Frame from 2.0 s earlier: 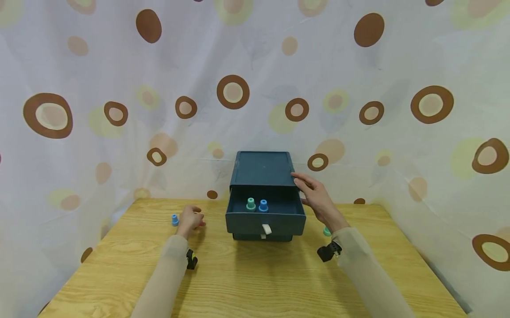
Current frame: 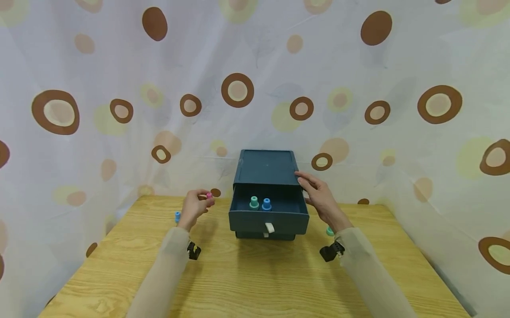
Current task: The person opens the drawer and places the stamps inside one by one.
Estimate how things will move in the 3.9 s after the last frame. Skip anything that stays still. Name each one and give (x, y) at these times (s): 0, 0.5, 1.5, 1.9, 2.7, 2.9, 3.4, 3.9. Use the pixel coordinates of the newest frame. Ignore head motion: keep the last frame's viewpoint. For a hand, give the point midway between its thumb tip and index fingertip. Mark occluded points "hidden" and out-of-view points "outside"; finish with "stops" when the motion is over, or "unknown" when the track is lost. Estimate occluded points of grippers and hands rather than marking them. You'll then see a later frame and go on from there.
pink stamp: (210, 197) (211, 191) (215, 183) (219, 180) (236, 178) (243, 182) (262, 190) (271, 193)
left hand: (221, 194) (223, 189) (227, 182) (229, 178) (245, 176) (252, 179) (271, 189) (279, 191)

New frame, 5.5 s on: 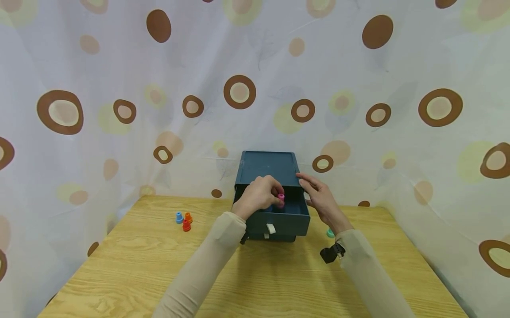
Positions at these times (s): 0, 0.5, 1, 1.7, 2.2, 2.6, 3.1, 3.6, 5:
dark blue drawer with white tab: (270, 222) (270, 222) (270, 222) (270, 222) (270, 222) (270, 222) (270, 222) (270, 221) (269, 210)
left hand: (290, 198) (289, 193) (286, 190) (277, 193) (272, 201) (272, 211) (271, 223) (276, 230) (277, 217)

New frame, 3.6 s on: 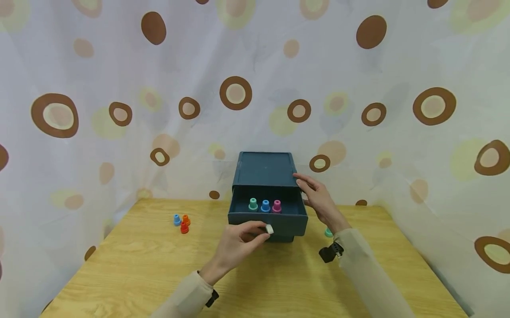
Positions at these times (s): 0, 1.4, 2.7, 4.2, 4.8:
dark blue drawer with white tab: (268, 222) (267, 210) (267, 193) stops
left hand: (274, 230) (274, 217) (275, 197) (274, 216) (274, 221)

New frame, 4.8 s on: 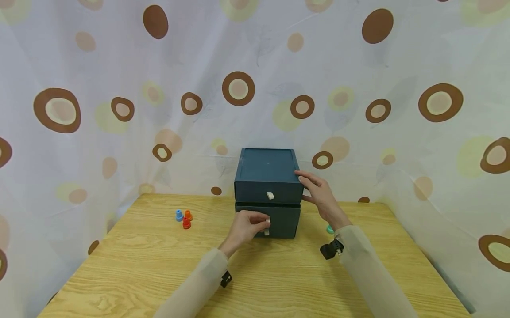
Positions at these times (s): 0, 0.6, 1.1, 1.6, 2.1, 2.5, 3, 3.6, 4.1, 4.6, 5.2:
dark blue drawer with white tab: (271, 216) (270, 222) (270, 228) (269, 236) stops
left hand: (276, 218) (276, 228) (276, 235) (275, 242) (276, 244) (276, 244) (265, 241) (241, 232) (227, 225) (216, 218) (200, 211)

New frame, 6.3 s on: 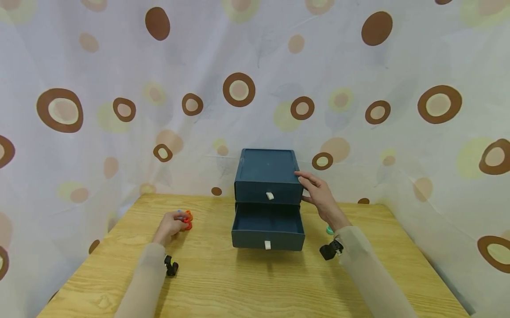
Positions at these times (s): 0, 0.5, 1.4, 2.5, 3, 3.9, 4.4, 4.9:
red stamp: (187, 224) (188, 225) (195, 216) (201, 206) (205, 202) (225, 205) (233, 204) (244, 207)
left hand: (198, 219) (199, 221) (207, 211) (213, 201) (216, 197) (235, 200) (243, 198) (253, 201)

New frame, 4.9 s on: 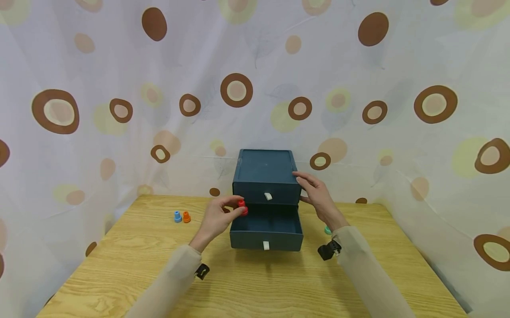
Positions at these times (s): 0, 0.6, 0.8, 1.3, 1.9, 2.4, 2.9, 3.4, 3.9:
red stamp: (242, 208) (251, 214) (251, 215) (252, 218) stops
left hand: (251, 202) (259, 209) (259, 210) (259, 212) (256, 208) (246, 199) (234, 197) (218, 195) (205, 200)

